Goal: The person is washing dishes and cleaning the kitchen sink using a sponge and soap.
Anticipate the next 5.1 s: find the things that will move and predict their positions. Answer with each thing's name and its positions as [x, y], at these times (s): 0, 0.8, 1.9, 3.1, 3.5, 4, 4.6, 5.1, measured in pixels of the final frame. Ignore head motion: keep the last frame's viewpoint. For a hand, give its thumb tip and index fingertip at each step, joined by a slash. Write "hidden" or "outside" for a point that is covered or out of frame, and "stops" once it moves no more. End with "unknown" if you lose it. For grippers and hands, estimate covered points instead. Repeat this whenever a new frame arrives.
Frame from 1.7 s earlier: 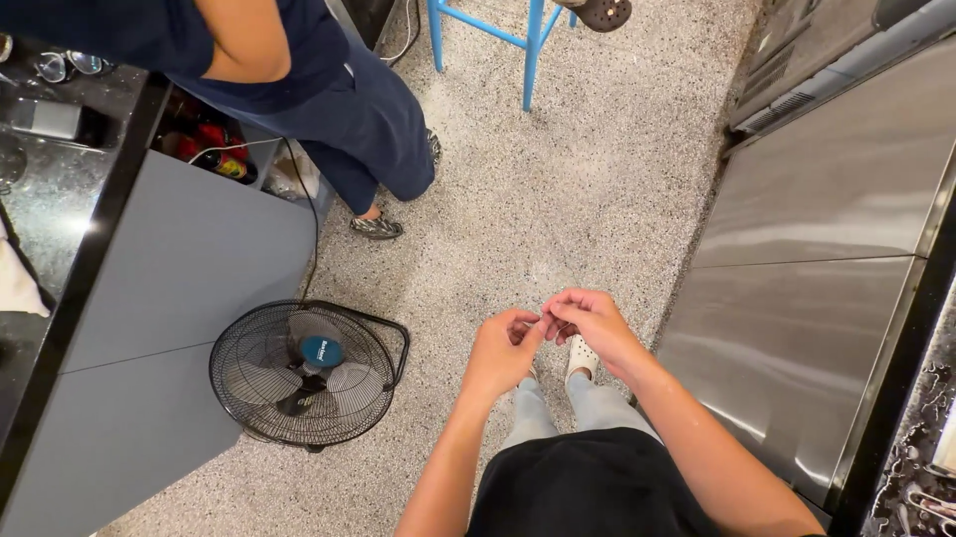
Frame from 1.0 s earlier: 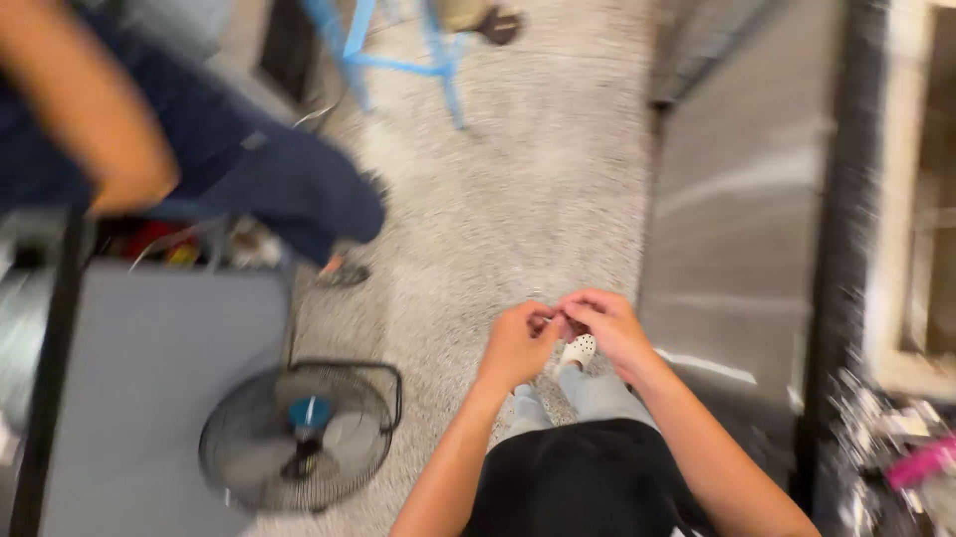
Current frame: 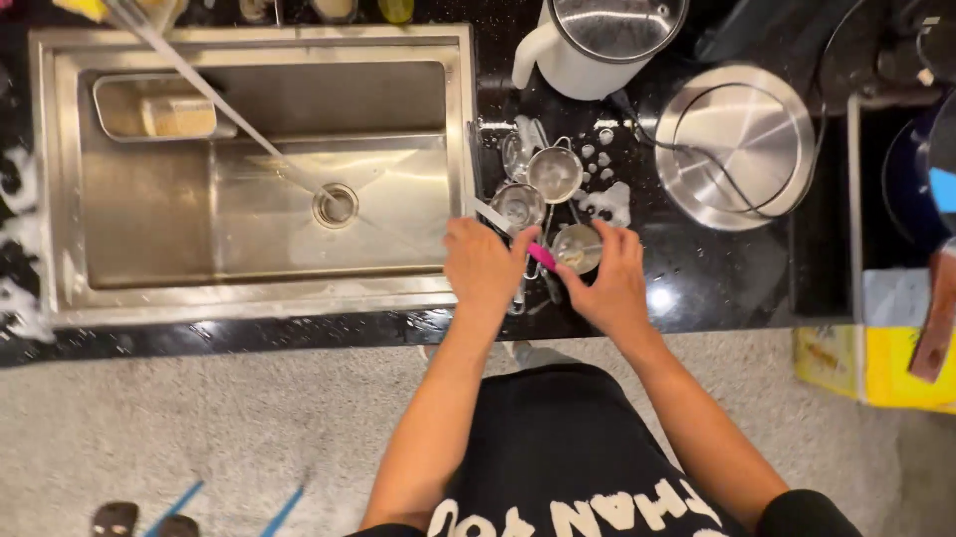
small metal cup: hidden hidden hidden [256, 93] [285, 125] [251, 112] [254, 109] [262, 118]
pink-handled knife: [526, 243] [566, 279] [551, 230] stops
small metal strainer with bunch of utensils: [517, 207] [553, 196] [538, 190] [536, 172] stops
left hand: [535, 229]/[474, 237] [578, 213]/[501, 195] [547, 205]/[529, 181] [247, 73]/[283, 88] [286, 115]/[284, 103] [240, 118]/[243, 98] [253, 121]/[246, 88] [264, 113]/[280, 99]
right hand: [560, 268]/[597, 221] [574, 235]/[595, 196] [601, 233]/[603, 230] [323, 114]/[310, 125] [294, 92]/[264, 104] [283, 89]/[245, 97] [277, 100]/[268, 109] [262, 109]/[266, 109]

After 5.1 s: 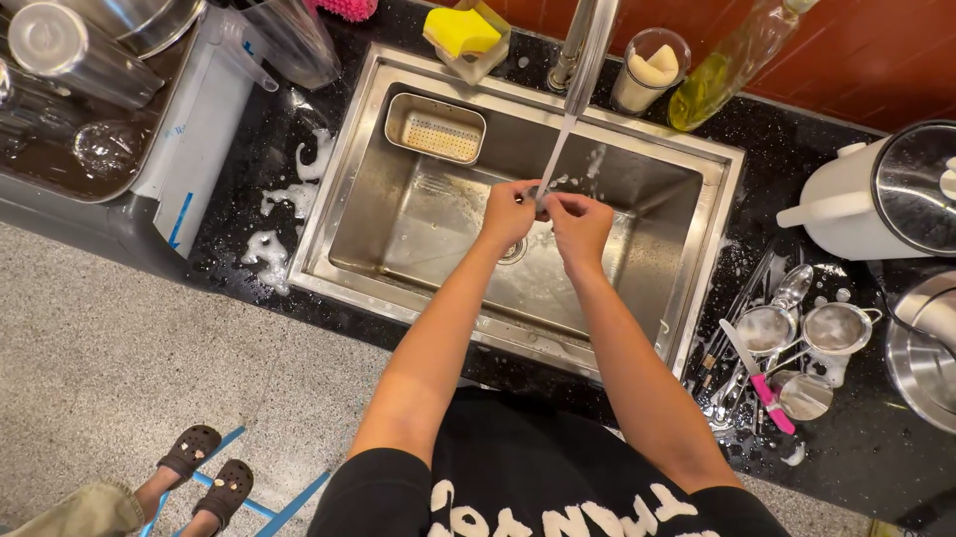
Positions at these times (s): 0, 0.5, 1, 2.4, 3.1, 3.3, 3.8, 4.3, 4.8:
small metal cup: [535, 200] [543, 200] [502, 211] outside hidden hidden hidden hidden hidden
pink-handled knife: [757, 379] [757, 379] [757, 379] [757, 379] [757, 379] [757, 345] [744, 346] [785, 362] [801, 366]
small metal strainer with bunch of utensils: [762, 331] [762, 331] [762, 331] [762, 331] [762, 331] [762, 331] [762, 331] [762, 331] [784, 303]
left hand: [535, 194]/[549, 186] [545, 198]/[561, 191] [497, 194]/[500, 194] outside [626, 289]/[616, 283] [710, 310]/[705, 303] [753, 305]/[739, 300] [802, 372]/[769, 289] [789, 353]/[776, 295]
right hand: [548, 198]/[547, 196] [544, 201]/[547, 196] [511, 217]/[500, 212] [154, 148]/[143, 164] [621, 306]/[621, 300] [759, 377]/[804, 361] [776, 369]/[801, 364] [824, 377]/[888, 388] [827, 379]/[898, 396]

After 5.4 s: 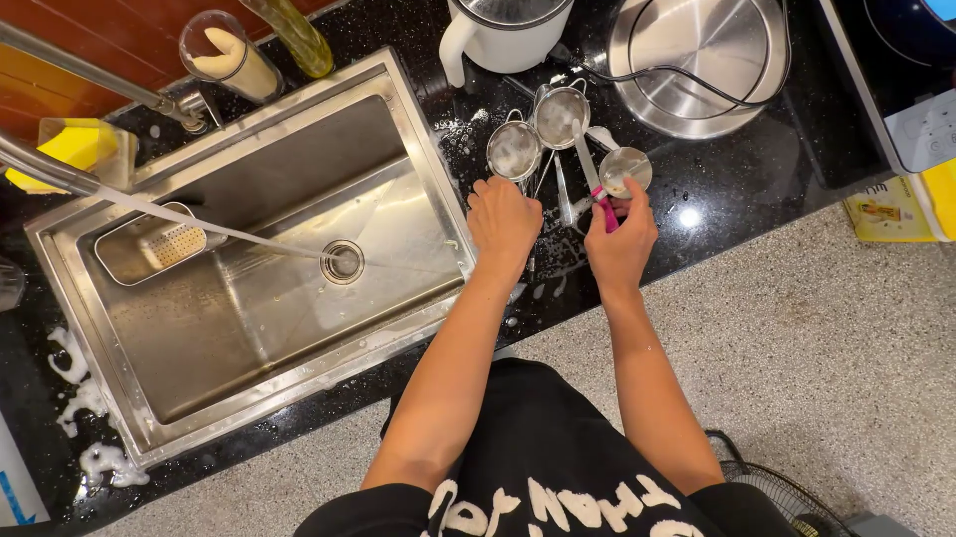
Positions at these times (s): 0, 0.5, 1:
small metal strainer with bunch of utensils: [514, 152] [537, 139] [572, 139]
left hand: [521, 201]/[500, 194] [561, 179]/[516, 170] [541, 169]/[530, 162]
right hand: [598, 207]/[624, 178] [604, 201]/[607, 192] [597, 196]/[602, 187]

